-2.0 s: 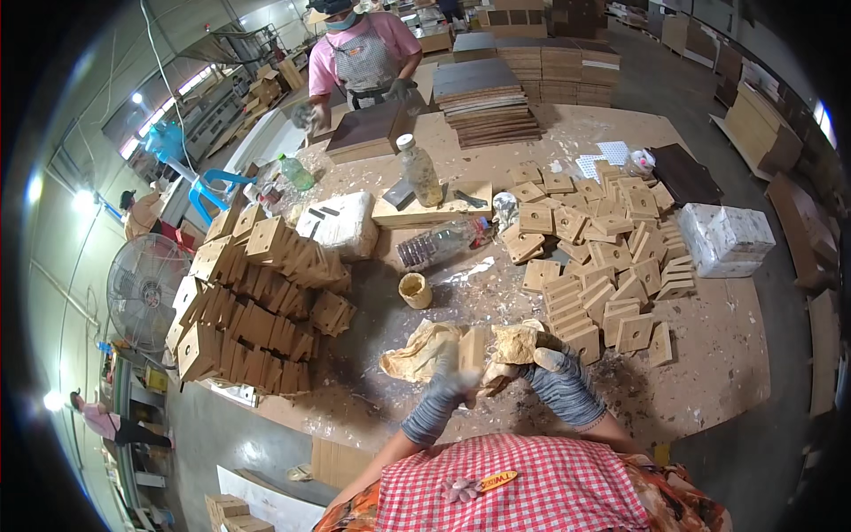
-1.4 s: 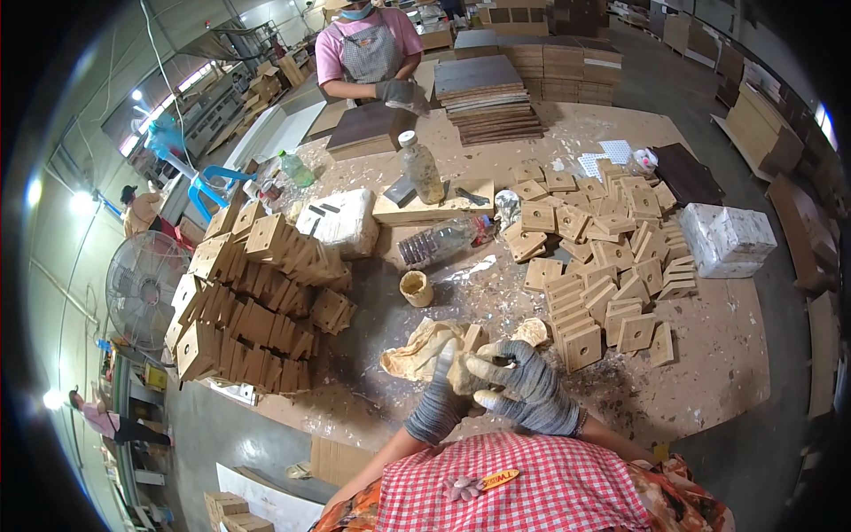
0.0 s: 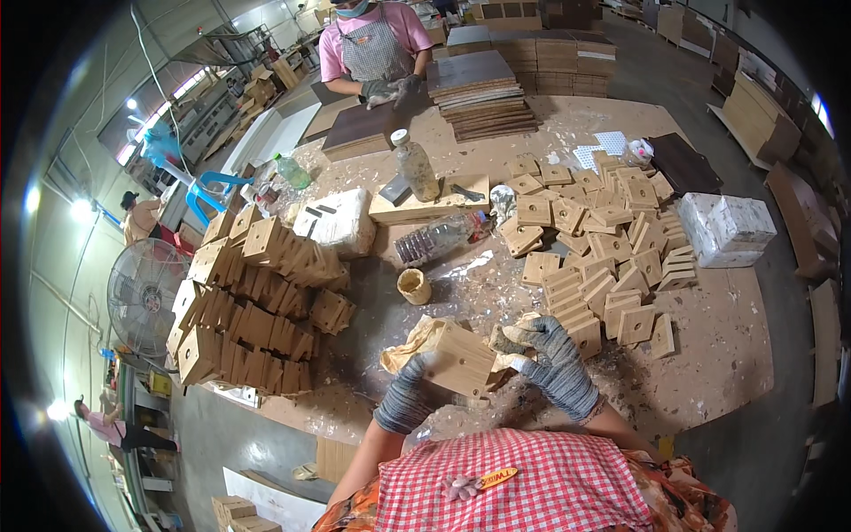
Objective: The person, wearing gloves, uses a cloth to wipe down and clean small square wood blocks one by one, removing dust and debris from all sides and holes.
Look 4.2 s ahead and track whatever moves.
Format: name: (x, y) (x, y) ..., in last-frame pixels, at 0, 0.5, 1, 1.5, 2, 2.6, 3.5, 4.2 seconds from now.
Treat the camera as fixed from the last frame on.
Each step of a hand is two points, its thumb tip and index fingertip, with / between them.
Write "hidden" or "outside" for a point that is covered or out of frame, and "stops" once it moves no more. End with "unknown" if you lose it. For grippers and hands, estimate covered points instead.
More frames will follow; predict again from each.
square wood block with holes: (461, 360) (452, 348) (472, 361) (473, 344) (465, 339) (466, 335) (469, 334) (477, 341)
small worn sanding pad: (507, 340) (480, 376) (515, 322) (513, 328) (486, 364) (476, 372) (484, 374) (534, 323)
left hand: (430, 355)/(455, 343) (422, 343)/(441, 337) (448, 355)/(464, 342) (454, 355)/(461, 341) (452, 348)/(462, 355) (458, 353)/(464, 347) (460, 348)/(470, 352) (469, 358)/(475, 358)
right hand: (510, 362)/(511, 330) (493, 403)/(483, 370) (520, 346)/(521, 313) (515, 355)/(520, 320) (492, 392)/(491, 358) (488, 397)/(485, 365) (501, 393)/(499, 360) (534, 345)/(539, 316)

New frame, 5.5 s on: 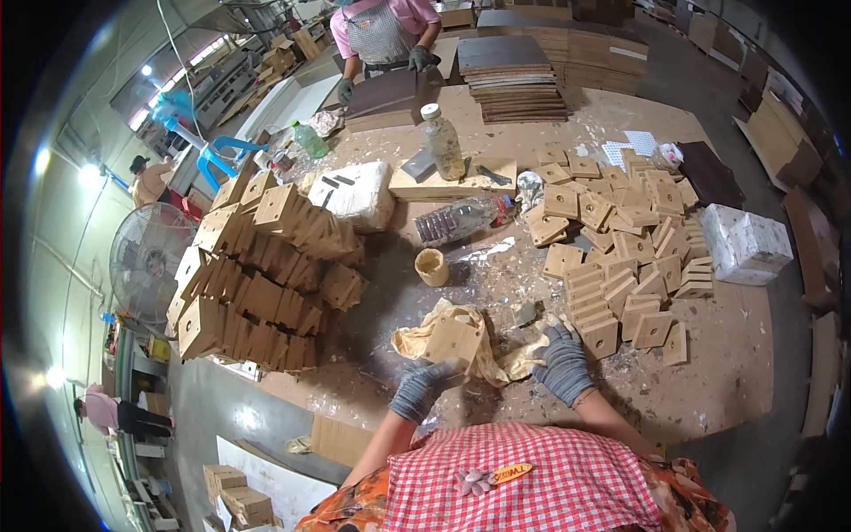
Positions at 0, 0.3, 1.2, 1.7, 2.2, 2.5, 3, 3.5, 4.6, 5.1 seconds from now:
square wood block with holes: (453, 344) (465, 348) (485, 366) (468, 354) (458, 354) (469, 356) (476, 361) (475, 353) (481, 356) (471, 367)
stained cream cloth rag: (489, 354) (487, 333) (519, 348) (521, 360) (514, 362) (518, 367) stops
small worn sanding pad: (525, 314) (525, 314) (525, 314) (525, 314) (525, 314) (522, 311) (514, 306) (495, 347) (534, 333) (528, 335)
left hand: (454, 364)/(455, 356) (467, 367)/(463, 367) (479, 376)/(479, 369) (455, 361)/(459, 351) (450, 365)/(452, 357) (462, 371)/(461, 357) (475, 372)/(471, 358) (478, 375)/(468, 366) (477, 369)/(477, 350) (463, 371)/(467, 344)
right hand: (529, 368)/(534, 346) (502, 351)/(503, 343) (518, 329)/(522, 326) (524, 357)/(528, 347) (518, 353)/(525, 333) (517, 328)/(521, 307) (516, 324)/(510, 305) (498, 367)/(489, 344) (532, 353)/(529, 326) (524, 359)/(520, 327)

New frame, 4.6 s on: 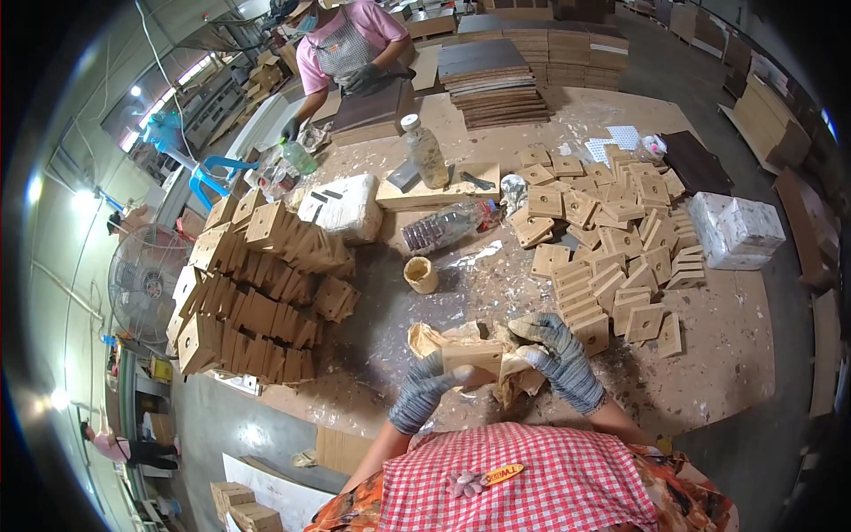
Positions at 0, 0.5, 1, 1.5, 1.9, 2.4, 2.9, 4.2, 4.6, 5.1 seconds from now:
square wood block with holes: (472, 359) (463, 370) (446, 349) (451, 352) (455, 345) (465, 339) (450, 336) (475, 353) (485, 347) (479, 340)
small worn sanding pad: (521, 332) (514, 335) (516, 330) (498, 352) (504, 339) (477, 370) (495, 361) (533, 336) (536, 329) (536, 329)
left hand: (468, 371)/(468, 353) (454, 374)/(459, 348) (433, 348)/(444, 340) (435, 346)/(447, 344) (441, 341)/(454, 334) (450, 337)/(473, 337) (444, 347)/(453, 342) (457, 356)/(447, 341) (464, 342)/(469, 338) (454, 344)/(459, 339)
right hand: (522, 353)/(517, 327) (513, 360)/(507, 328) (515, 356)/(515, 324) (499, 382)/(494, 353) (508, 365)/(509, 335) (493, 389)/(483, 368) (510, 384)/(501, 361) (536, 359)/(539, 331) (538, 353)/(543, 326) (538, 351)/(544, 324)

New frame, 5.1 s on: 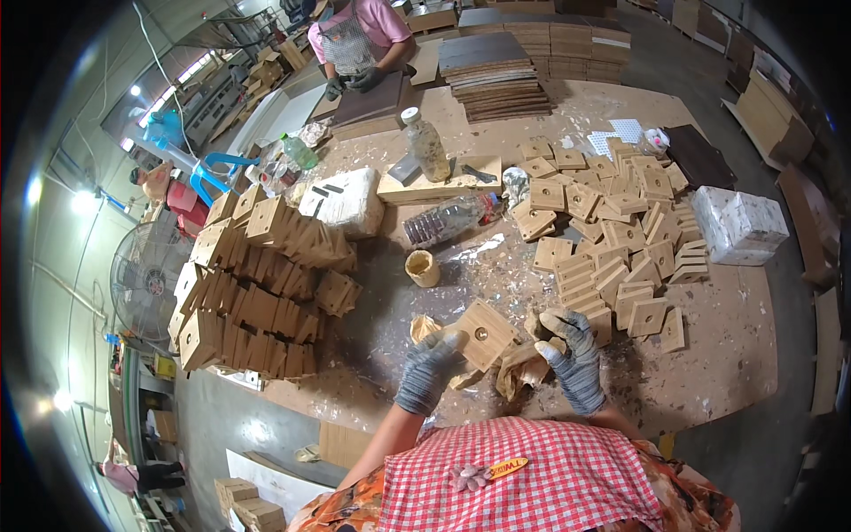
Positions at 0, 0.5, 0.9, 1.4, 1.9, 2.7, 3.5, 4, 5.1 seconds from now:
square wood block with holes: (481, 334) (441, 343) (460, 345) (465, 351) (468, 351) (461, 346) (420, 337) (343, 288) (332, 289)
stained cream cloth rag: (509, 370) (509, 370) (502, 350) (511, 345) (485, 370) (484, 370) (477, 374) (491, 371) (510, 382)
left hand: (456, 338)/(461, 333) (437, 353)/(440, 342) (459, 356)/(454, 340) (460, 356)/(460, 340) (465, 361)/(465, 347) (456, 357)/(457, 342) (406, 338)/(419, 332) (330, 292)/(340, 288) (372, 331)/(384, 330)
right hand: (540, 345)/(547, 318) (517, 357)/(520, 329) (511, 365)/(512, 338) (519, 336)/(524, 324) (501, 360)/(508, 349) (499, 363)/(509, 349) (519, 362)/(524, 349) (540, 371)/(542, 342) (613, 333)/(617, 321)

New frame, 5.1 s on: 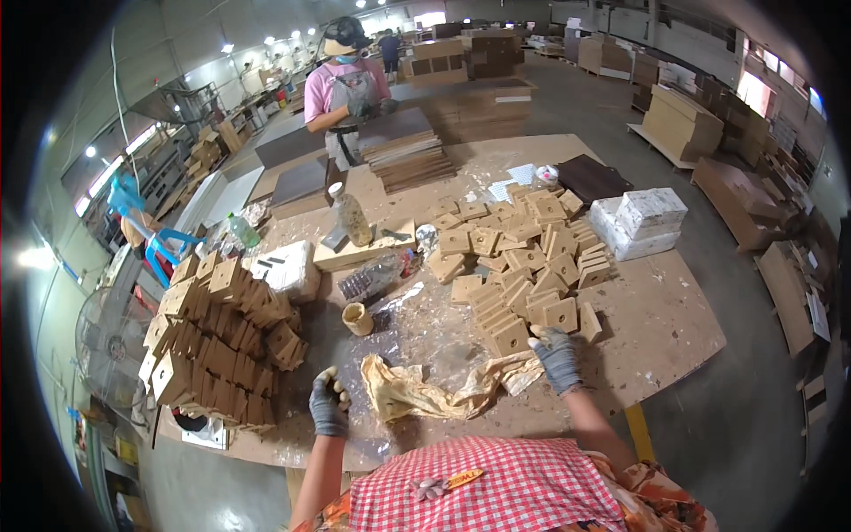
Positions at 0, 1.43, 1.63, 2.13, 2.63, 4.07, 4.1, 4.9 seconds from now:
square wood block with holes: hidden (441, 291) (442, 325) (439, 354) (438, 342) (428, 352) (429, 351) (411, 343)
small worn sanding pad: hidden (524, 333) (511, 328) (449, 333) (439, 321) (448, 323) (445, 322) (444, 338)
left hand: (322, 373)/(333, 373) (424, 292)/(425, 290) (424, 325)/(437, 326) (445, 358)/(435, 357) (441, 350)/(445, 345) (430, 353)/(421, 345) (431, 353)/(422, 344) (401, 346)/(402, 339)
right hand: (536, 342)/(538, 331) (527, 362)/(520, 344) (514, 349)/(502, 338) (469, 350)/(461, 323) (456, 339)/(449, 315) (457, 349)/(445, 323) (455, 349)/(445, 322) (459, 362)/(452, 337)

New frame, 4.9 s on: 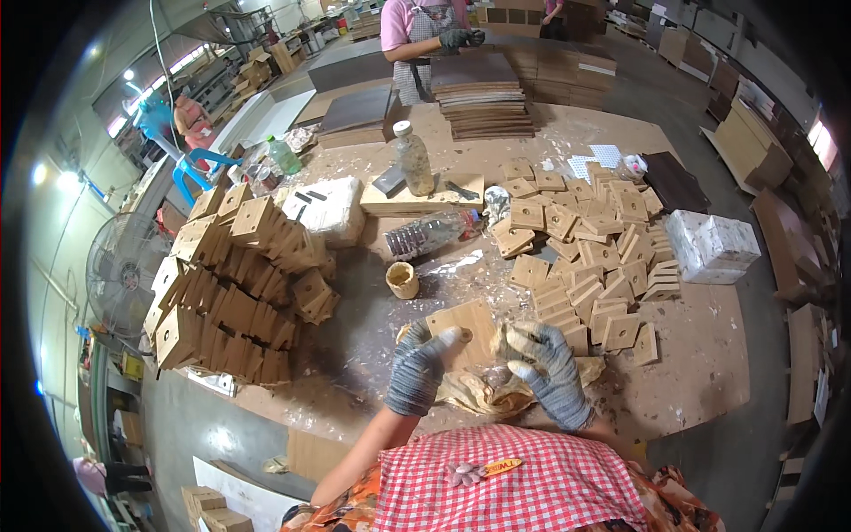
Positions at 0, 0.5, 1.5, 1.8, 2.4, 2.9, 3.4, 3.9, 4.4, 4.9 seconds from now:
square wood block with holes: (464, 332) (473, 329) (467, 343) (473, 350) (476, 355) (472, 358) (489, 352) (493, 350) (487, 355) (479, 356)
small worn sanding pad: (507, 340) (478, 370) (522, 320) (509, 328) (516, 333) (514, 342) (539, 351) (510, 340) (511, 341) (530, 335)
left hand: (453, 337)/(453, 324) (457, 329)/(457, 325) (453, 334)/(463, 324) (461, 341)/(466, 331) (467, 343)/(473, 332) (458, 345)/(468, 334) (482, 343)/(483, 331) (493, 366)/(487, 342) (490, 368)/(477, 350) (484, 366)/(469, 353)
right hand: (515, 367)/(513, 338) (494, 388)/(478, 366) (533, 347)/(531, 318) (522, 352)/(516, 327) (529, 358)/(526, 333) (523, 356)/(521, 334) (539, 355)/(535, 339) (512, 369)/(507, 337) (515, 362)/(515, 335) (523, 352)/(524, 329)

